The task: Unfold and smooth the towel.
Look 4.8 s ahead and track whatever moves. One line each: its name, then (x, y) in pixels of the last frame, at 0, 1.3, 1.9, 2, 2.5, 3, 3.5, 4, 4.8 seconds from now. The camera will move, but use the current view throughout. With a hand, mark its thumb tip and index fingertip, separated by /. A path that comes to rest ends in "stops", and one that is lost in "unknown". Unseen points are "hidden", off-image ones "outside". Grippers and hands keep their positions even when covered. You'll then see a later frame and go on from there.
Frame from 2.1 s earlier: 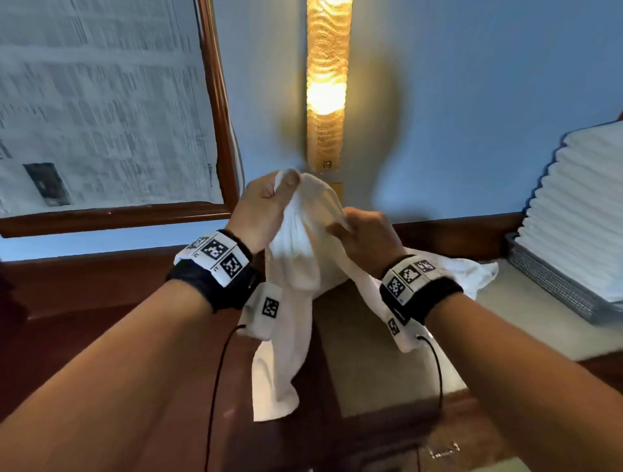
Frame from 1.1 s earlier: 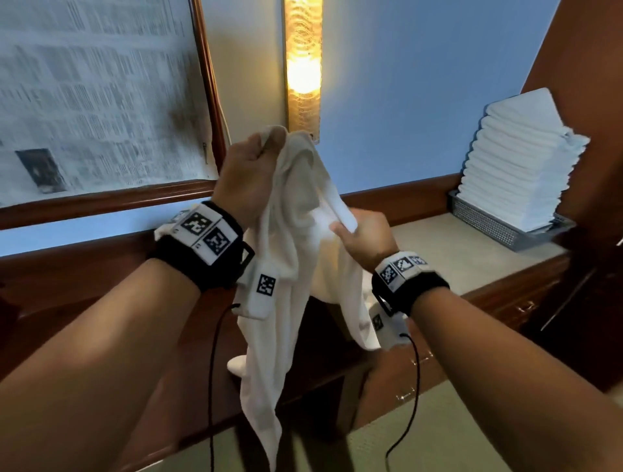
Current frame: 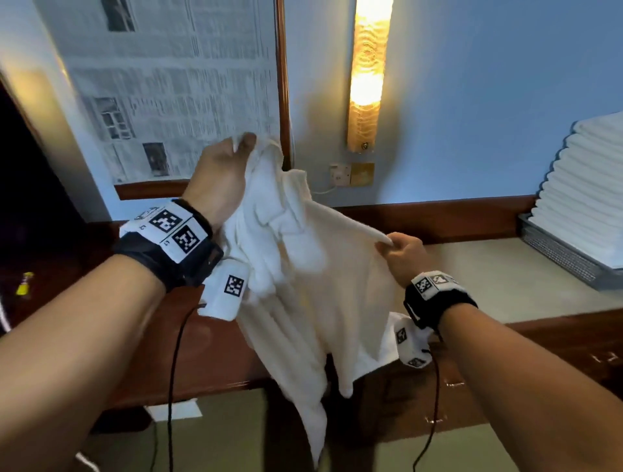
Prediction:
white hotel towel: (307, 282) (178, 410) (177, 434) (141, 417) (58, 317) (65, 325) (119, 389) (171, 360) (176, 371)
left hand: (254, 141)/(256, 164) (138, 217)/(134, 236) (99, 209)/(91, 215) (77, 176)/(74, 174) outside outside/(9, 83) (114, 198)/(117, 219) (80, 182)/(65, 218) (172, 223)/(160, 245)
right hand: (378, 246)/(376, 253) (232, 281)/(246, 290) (236, 146)/(232, 146) (178, 125)/(171, 124) outside (18, 53)/(35, 77) (103, 176)/(132, 181) (241, 330)/(250, 348) (223, 286)/(222, 288)

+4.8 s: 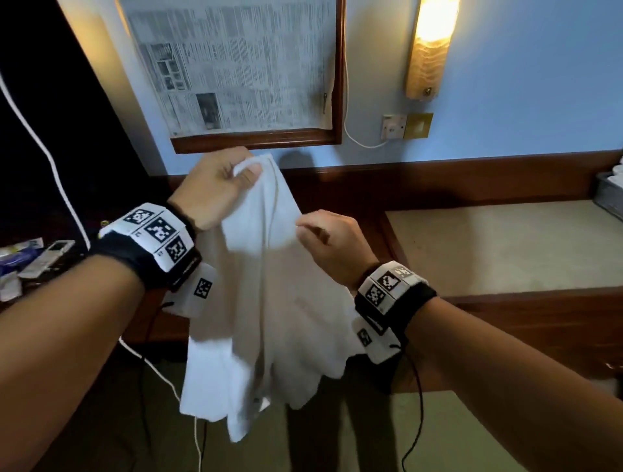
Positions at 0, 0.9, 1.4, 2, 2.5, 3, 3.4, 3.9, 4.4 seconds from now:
white hotel towel: (268, 302) (250, 308) (255, 372) (264, 345) (324, 287) (266, 331) (270, 294) (312, 290) (322, 311)
left hand: (259, 163)/(249, 185) (160, 162)/(159, 187) (263, 219)/(251, 241) (246, 199)/(233, 227) (296, 296)/(294, 301) (287, 215)/(292, 222) (242, 291)/(243, 293) (202, 303)/(205, 307) (214, 306)/(198, 309)
right hand: (302, 229)/(299, 231) (370, 354)/(380, 367) (354, 302)/(353, 279) (253, 176)/(252, 182) (327, 78)/(322, 86) (299, 258)/(295, 253) (294, 177)/(296, 182) (360, 184)/(364, 196) (397, 214)/(393, 216)

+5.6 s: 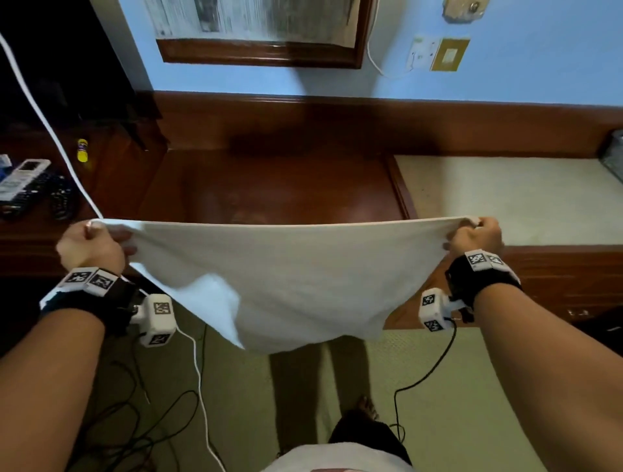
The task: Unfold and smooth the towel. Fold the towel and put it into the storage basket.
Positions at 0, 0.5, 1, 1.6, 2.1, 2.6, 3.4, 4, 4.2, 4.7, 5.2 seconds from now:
white hotel towel: (287, 277) (281, 211) (291, 197) (287, 204) (285, 205) (285, 202) (282, 199) (285, 208) (285, 203) (288, 201) (291, 197)
left hand: (84, 223)/(112, 230) (102, 139)/(109, 135) (225, 136)/(206, 137) (253, 198)/(242, 184) (252, 202)/(243, 188) (254, 209)/(242, 196) (234, 258)/(222, 244) (199, 293)/(217, 268) (201, 268)/(211, 266) (196, 220)/(201, 225) (205, 199)/(214, 194)
right hand: (468, 227)/(466, 224) (441, 153)/(443, 142) (368, 154)/(376, 149) (344, 193)/(351, 183) (337, 199)/(345, 188) (336, 205)/(344, 193) (358, 246)/(366, 232) (377, 274)/(363, 259) (377, 258)/(373, 261) (387, 216)/(383, 221) (374, 187)/(370, 188)

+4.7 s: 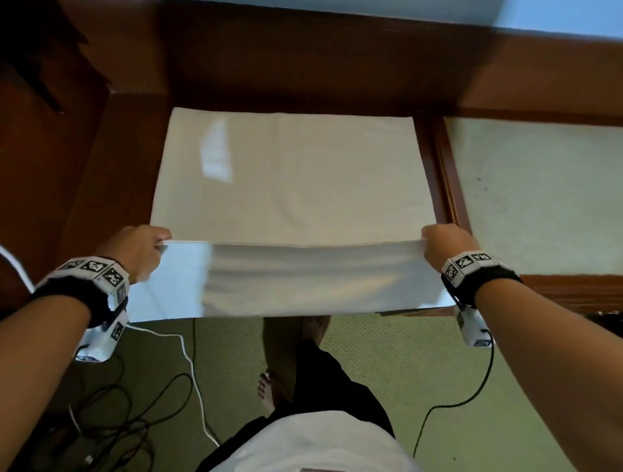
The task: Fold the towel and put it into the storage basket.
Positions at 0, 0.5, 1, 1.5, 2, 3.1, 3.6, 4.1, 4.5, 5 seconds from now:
white hotel towel: (292, 214) (296, 192) (290, 204) (285, 203) (290, 203) (293, 222) (293, 222) (300, 203) (296, 231) (289, 248)
left hand: (150, 247)/(159, 257) (168, 195)/(181, 187) (222, 255)/(204, 233) (268, 274)/(258, 244) (226, 233)/(213, 209) (239, 164)/(233, 157) (228, 149)/(229, 136) (220, 125)/(211, 121) (202, 172)/(193, 175) (215, 296)/(220, 267)
right hand: (438, 244)/(431, 249) (418, 183)/(410, 181) (367, 238)/(374, 214) (372, 235)/(380, 212) (335, 238)/(340, 212) (371, 164)/(369, 157) (377, 150)/(377, 138) (391, 126)/(393, 125) (419, 169)/(418, 169) (420, 298)/(410, 270)

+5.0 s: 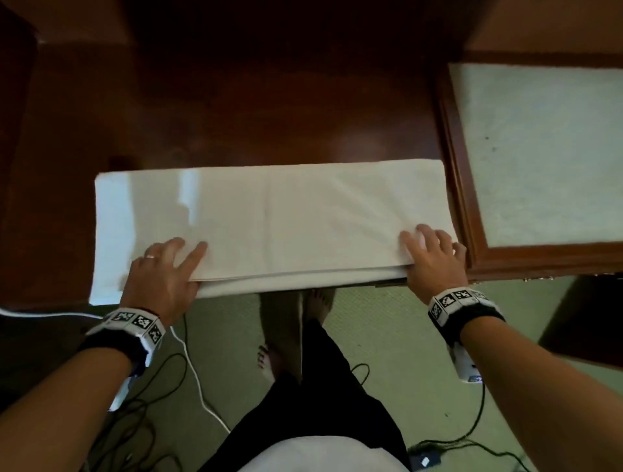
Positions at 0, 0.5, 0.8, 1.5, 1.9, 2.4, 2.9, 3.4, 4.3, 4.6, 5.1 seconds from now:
white hotel towel: (273, 227) (271, 217) (271, 215) (276, 217) (272, 221) (263, 224) (260, 223) (261, 225) (356, 122) (331, 159) (329, 179)
left hand: (189, 286)/(193, 253) (183, 287)/(200, 247) (178, 288)/(188, 248) (197, 255)/(189, 222) (210, 242)/(188, 209) (260, 241)/(241, 209) (258, 240)/(238, 207) (278, 253)/(262, 221) (274, 224)/(264, 221) (233, 169)/(235, 154) (247, 226)/(267, 204)
right hand: (420, 277)/(408, 246) (435, 266)/(410, 227) (423, 263)/(407, 224) (301, 250)/(303, 219) (272, 242)/(283, 215) (389, 201)/(408, 176) (384, 219)/(396, 190) (438, 222)/(444, 208) outside (345, 159)/(339, 148) (346, 257)/(340, 240)

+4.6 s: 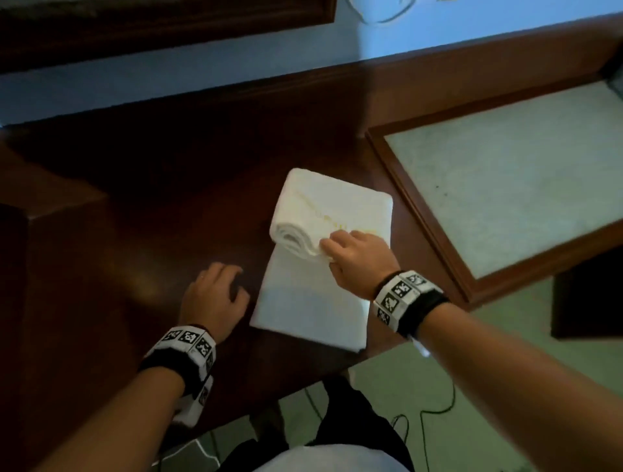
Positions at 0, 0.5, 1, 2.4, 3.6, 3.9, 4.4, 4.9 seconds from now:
white hotel towel: (324, 258) (322, 266) (319, 269) (323, 278) (352, 268) (459, 226) outside outside
left hand: (242, 291)/(239, 275) (264, 333)/(277, 306) (256, 335)/(263, 324) (315, 264)/(308, 228) (332, 254)/(309, 248) (453, 200)/(404, 202) outside outside
right hand: (338, 259)/(329, 249) (362, 334)/(350, 317) (367, 354)/(361, 343) (341, 260)/(352, 234) (386, 276)/(408, 272) (492, 241)/(515, 240) outside outside

